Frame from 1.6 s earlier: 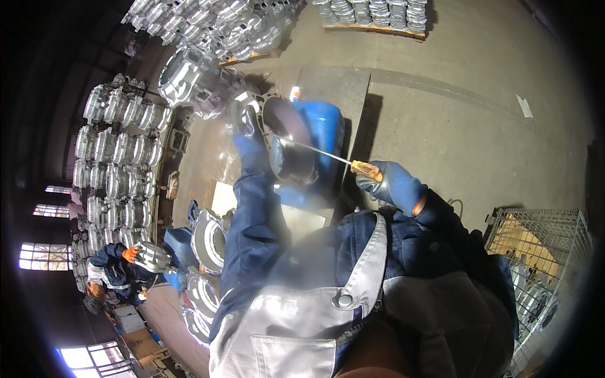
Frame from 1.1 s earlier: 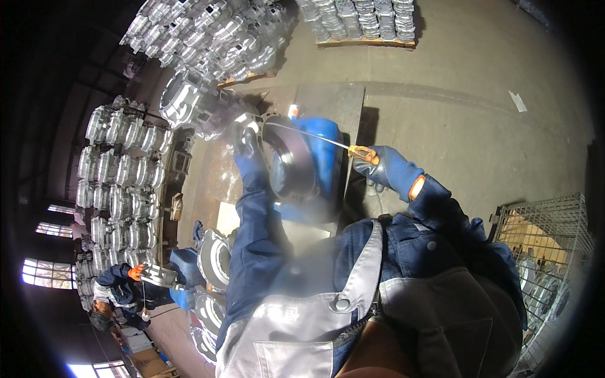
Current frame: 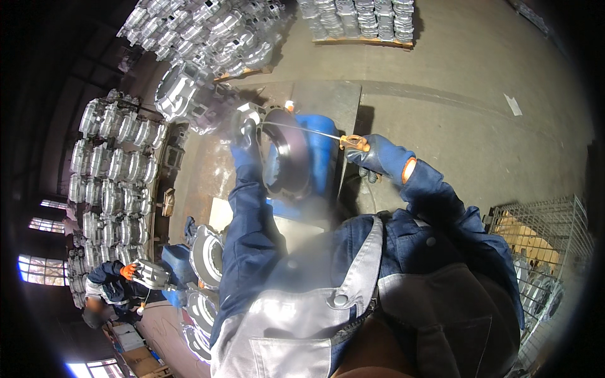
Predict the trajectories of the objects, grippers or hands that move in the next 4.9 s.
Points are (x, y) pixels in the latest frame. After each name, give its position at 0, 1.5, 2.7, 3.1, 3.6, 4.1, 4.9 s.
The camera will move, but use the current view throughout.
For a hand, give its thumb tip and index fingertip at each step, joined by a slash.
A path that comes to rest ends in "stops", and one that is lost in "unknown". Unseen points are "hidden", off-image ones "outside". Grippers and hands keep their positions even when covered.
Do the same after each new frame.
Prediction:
long metal file with orange handle: (320, 134) (314, 119) (317, 118) (322, 117) (325, 129) (329, 130) (329, 132)
left hand: (250, 122)/(239, 113) (259, 121)/(239, 112) (254, 120)/(247, 119) (253, 122)/(248, 123) (249, 123)/(240, 119) (256, 121)/(239, 111) (254, 120)/(236, 110)
right hand: (346, 154)/(344, 146) (333, 132)/(334, 131) (336, 132)/(332, 121) (336, 131)/(336, 124) (340, 136)/(342, 137) (341, 137)/(344, 145) (338, 139)/(344, 142)

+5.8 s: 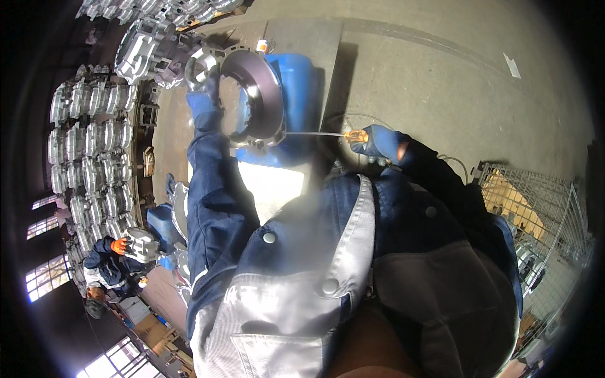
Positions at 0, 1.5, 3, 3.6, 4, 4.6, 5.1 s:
long metal file with orange handle: (323, 134) (314, 102) (292, 67) (290, 73) (299, 58) (292, 53) (300, 55)
right hand: (347, 152)/(342, 146) (335, 127)/(328, 113) (324, 86)/(323, 84) (321, 89)/(320, 88) (320, 80)/(317, 72) (310, 68)/(311, 61) (319, 66)/(321, 67)

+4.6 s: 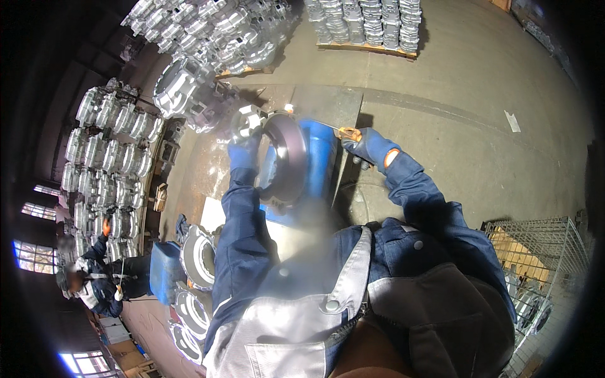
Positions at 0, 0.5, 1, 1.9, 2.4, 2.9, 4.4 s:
long metal file with orange handle: (323, 124) (328, 126) (335, 126) (333, 135) (329, 140) (335, 141) (299, 141)
ring-shaped aluminium housing: (272, 156) (273, 156) (272, 156) (273, 154) (271, 155) (272, 155) (257, 175)
left hand: (261, 127)/(240, 113) (259, 127)/(241, 113) (261, 125)/(241, 113) (254, 127)/(245, 116) (256, 127)/(237, 115) (257, 129)/(238, 117) (219, 161)/(203, 160)
right hand: (338, 139)/(338, 133) (343, 137)/(344, 138) (341, 143)/(345, 142) (342, 150)/(343, 144) (342, 156)/(343, 151) (343, 154)/(346, 155) (316, 156)/(319, 152)

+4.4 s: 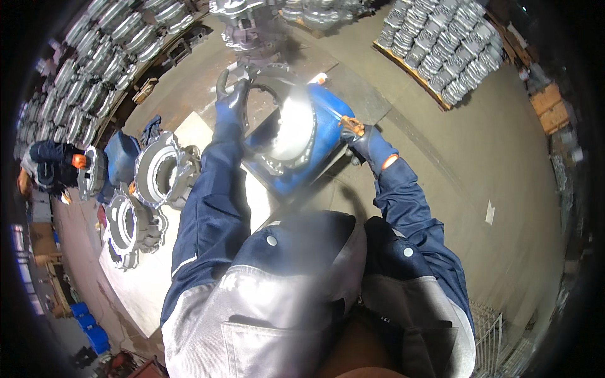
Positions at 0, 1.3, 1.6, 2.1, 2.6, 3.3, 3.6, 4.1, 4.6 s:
long metal file with orange handle: (335, 112) (360, 152) (366, 128) (394, 147) (377, 158) (355, 172) (360, 163) (344, 150) (334, 141)
ring-shaped aluminium housing: (272, 118) (276, 130) (277, 129) (282, 133) (237, 119) (230, 106) (220, 94) stops
ring-shaped aluminium housing: (159, 171) (159, 171) (159, 171) (159, 171) (159, 171) (159, 171) (159, 171) (158, 169) (156, 144)
left hand: (246, 82)/(228, 72) (256, 118)/(253, 111) (255, 116)/(253, 110) (262, 124)/(263, 119) (233, 105)/(229, 104) (241, 115)/(241, 114) (230, 98)/(229, 97) (190, 164)/(183, 171) (163, 147)/(162, 145)
right hand: (343, 136)/(345, 133) (398, 177)/(390, 177) (375, 149)/(379, 154) (434, 171)/(422, 173) (381, 184)/(373, 182) (358, 165)/(355, 168) (352, 164)/(351, 166) (339, 160)/(339, 160) (347, 163)/(346, 161)

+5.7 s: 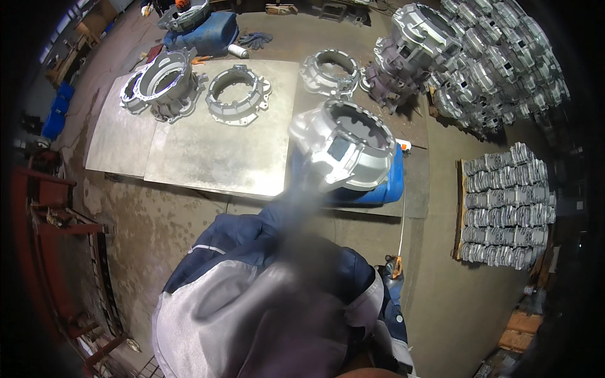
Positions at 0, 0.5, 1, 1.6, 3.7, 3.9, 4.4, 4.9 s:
long metal file with orange handle: (402, 236) (399, 226) (379, 157) (380, 237) (382, 229) (379, 236) (374, 239) (380, 245)
ring-shaped aluminium housing: (344, 146) (343, 158) (344, 154) (352, 158) (359, 166) (358, 166) (359, 166) (363, 169)
left hand: (337, 168)/(336, 168) (331, 197)/(329, 199) (322, 184)/(314, 187) (326, 163)/(326, 158) (336, 171)/(332, 164) (336, 171)/(333, 164) (340, 172)/(335, 163) (342, 179)/(339, 171)
right hand: (387, 266)/(391, 258) (391, 266)/(394, 259) (376, 181)/(386, 177) (380, 257)/(380, 265) (370, 244)/(369, 239) (367, 252)/(365, 246) (364, 257)/(362, 253) (372, 267)/(368, 267)

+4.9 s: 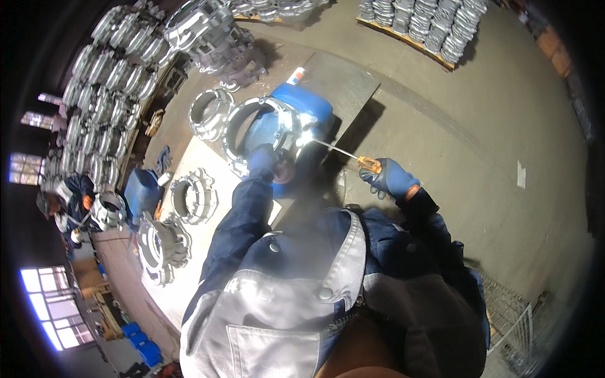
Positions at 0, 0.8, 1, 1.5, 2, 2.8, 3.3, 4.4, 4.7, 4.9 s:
long metal file with orange handle: (344, 152) (268, 139) (283, 149) (337, 145) (346, 161) (342, 162) (344, 162) (337, 171) (330, 160) (334, 153)
ring-shaped aluminium housing: (266, 136) (254, 141) (254, 142) (259, 142) (266, 137) (267, 134) (266, 131) (264, 138) stops
left hand: (278, 154)/(272, 152) (254, 179)/(243, 174) (260, 204)/(250, 203) (254, 162)/(246, 159) (280, 148)/(278, 149) (267, 158)/(260, 155) (282, 137)/(273, 133) (258, 147)/(251, 139) (252, 207)/(247, 204) (269, 236)/(266, 236)
right hand: (361, 172)/(363, 173) (285, 144)/(279, 133) (306, 156)/(311, 145) (359, 158)/(370, 153) (373, 182)/(369, 175) (364, 182)/(360, 182) (364, 184)/(363, 178) (357, 197)/(362, 192) (353, 176)/(361, 169) (350, 171)/(359, 159)

